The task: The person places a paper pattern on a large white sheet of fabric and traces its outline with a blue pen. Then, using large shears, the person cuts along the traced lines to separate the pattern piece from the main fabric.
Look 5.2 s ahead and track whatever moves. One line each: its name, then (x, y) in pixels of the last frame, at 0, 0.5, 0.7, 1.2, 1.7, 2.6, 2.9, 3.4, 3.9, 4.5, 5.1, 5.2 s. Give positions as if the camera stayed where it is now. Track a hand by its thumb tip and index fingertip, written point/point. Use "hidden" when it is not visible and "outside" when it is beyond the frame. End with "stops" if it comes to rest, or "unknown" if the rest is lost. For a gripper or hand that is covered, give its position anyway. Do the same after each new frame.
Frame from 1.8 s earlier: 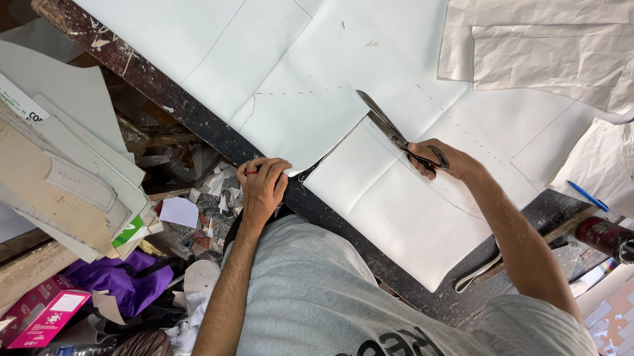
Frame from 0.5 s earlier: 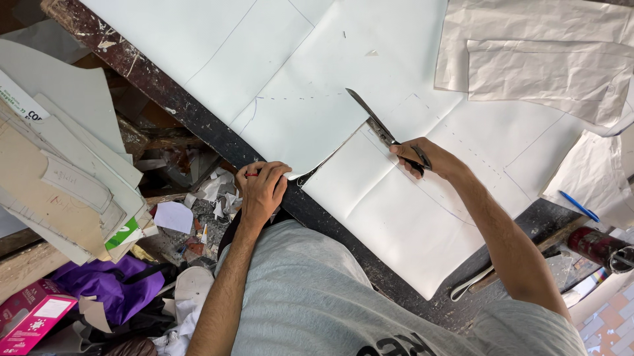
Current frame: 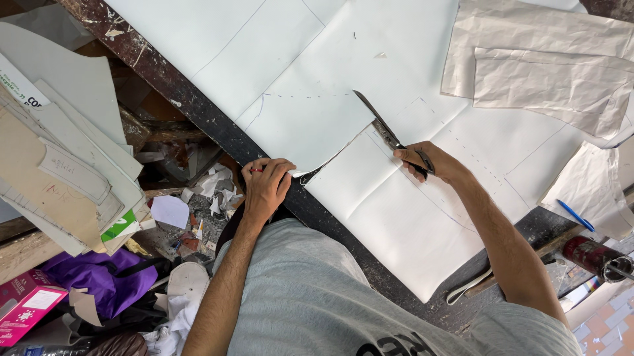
large metal shears: (390, 136) (404, 119) (403, 102) (405, 89) (406, 83) (407, 88) (405, 89) (398, 89) (383, 91) (378, 90) (373, 93) (371, 91)
right hand: (393, 152)/(406, 168) (414, 126)/(428, 145) (415, 118)/(439, 120) (421, 87)/(447, 97) (423, 89)/(449, 89) (426, 102)/(451, 94) (423, 101)/(439, 100) (417, 104)/(438, 97) (398, 108)/(423, 101) (393, 107)/(418, 100) (388, 111)/(415, 105) (387, 110)/(415, 103)

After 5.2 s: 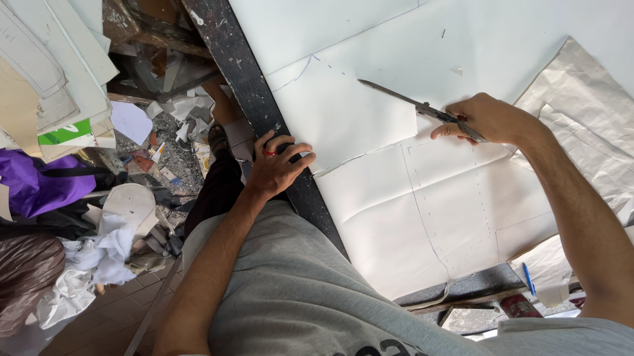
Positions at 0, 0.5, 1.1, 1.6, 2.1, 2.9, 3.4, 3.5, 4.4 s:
large metal shears: (423, 108) (417, 106) (405, 100) (390, 94) (381, 91) (380, 88) (377, 87) (382, 92) (248, 201)
left hand: (304, 164)/(313, 157) (305, 164)/(313, 157) (306, 163)/(315, 156) (307, 163)/(315, 156) (307, 162)/(315, 157) (303, 160)/(314, 158) (303, 158)/(312, 154) (304, 160)/(311, 153) (222, 81)/(239, 81)
right hand: (431, 137)/(460, 140) (422, 135)/(447, 137) (408, 131)/(436, 134) (393, 122)/(424, 128) (385, 119)/(416, 127) (382, 116)/(411, 123) (382, 117)/(414, 123) (386, 123)/(417, 131) (231, 211)/(218, 223)

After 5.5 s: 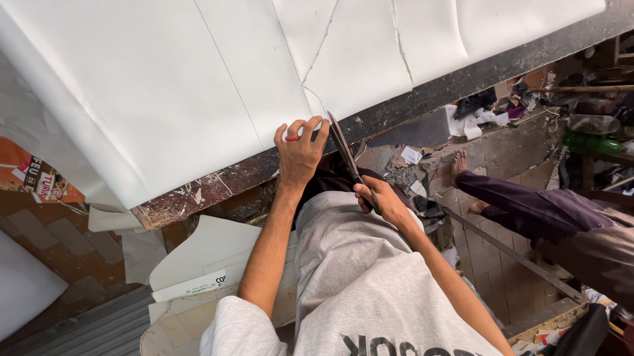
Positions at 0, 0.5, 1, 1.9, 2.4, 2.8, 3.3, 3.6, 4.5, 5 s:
large metal shears: (352, 164) (350, 163) (349, 165) (348, 158) (346, 153) (348, 149) (345, 146) (345, 144) (349, 130) (352, 125)
right hand: (354, 182)/(361, 197) (349, 183)/(361, 199) (344, 187)/(358, 200) (343, 181)/(358, 195) (345, 178)/(358, 192) (348, 166)/(360, 185) (345, 165)/(359, 183) (345, 167)/(360, 182) (350, 153)/(372, 164) (359, 152)/(384, 155)

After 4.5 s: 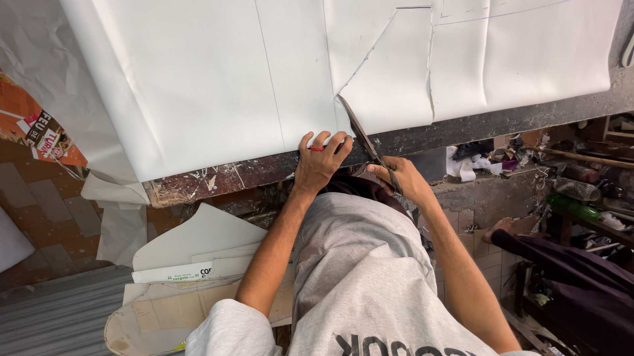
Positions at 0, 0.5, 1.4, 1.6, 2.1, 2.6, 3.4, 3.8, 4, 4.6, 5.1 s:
large metal shears: (371, 146) (373, 143) (372, 143) (369, 147) (376, 171) (420, 191) (492, 219) (532, 236) (541, 239) hidden hidden
white fabric pattern piece: (393, 75) (393, 75) (393, 75) (393, 75) (393, 75) (393, 75) (414, 52) outside outside outside outside
left hand: (338, 147)/(348, 141) (339, 147)/(348, 141) (334, 145)/(347, 140) (335, 146)/(347, 139) (344, 146)/(343, 136) (371, 143)/(381, 124) (401, 72)/(405, 61) outside outside outside outside
right hand: (368, 167)/(384, 181) (376, 168)/(397, 175) (375, 170)/(397, 176) (370, 173)/(383, 183) (379, 192)/(382, 207) (420, 209)/(412, 221) (490, 215)/(477, 236) (528, 229)/(515, 248) (539, 229)/(523, 246) (475, 246)/(460, 260) (487, 227)/(470, 239)

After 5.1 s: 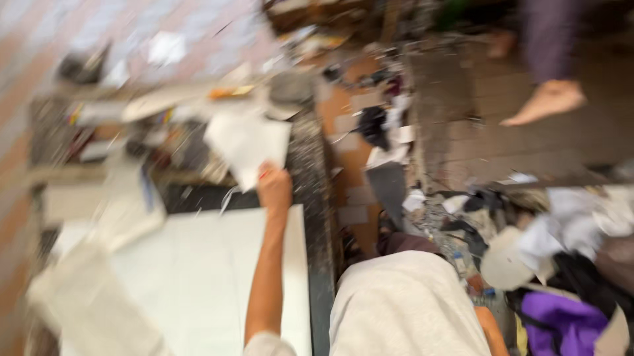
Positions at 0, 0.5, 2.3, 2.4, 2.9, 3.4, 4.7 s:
large metal shears: hidden hidden (392, 282) (405, 288) outside outside outside
left hand: (282, 170)/(270, 166) (282, 175)/(269, 157) outside outside outside outside outside
right hand: (449, 287)/(462, 315) (449, 225)/(469, 242) (390, 282)/(406, 278) (404, 288)/(419, 282) outside outside outside

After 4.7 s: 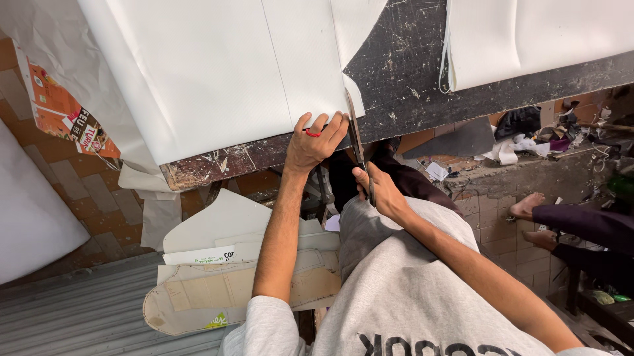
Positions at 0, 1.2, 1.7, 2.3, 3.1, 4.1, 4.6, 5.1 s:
large metal shears: (360, 153) (358, 151) (356, 137) (353, 135) (350, 123) (347, 106) (345, 86) (345, 86)
left hand: (338, 124)/(342, 120) (338, 124)/(343, 120) (339, 125)/(344, 120) (340, 123)/(343, 118) (337, 117)/(337, 107) (328, 112)/(325, 104) (329, 112)/(325, 105) (324, 110)/(318, 104)
right hand: (356, 167)/(360, 183) (350, 170)/(358, 190) (349, 154)/(355, 176) (347, 152)/(354, 174) (342, 144)/(351, 165) (342, 123)/(350, 148) (342, 103)/(346, 131) (342, 102)/(346, 131)

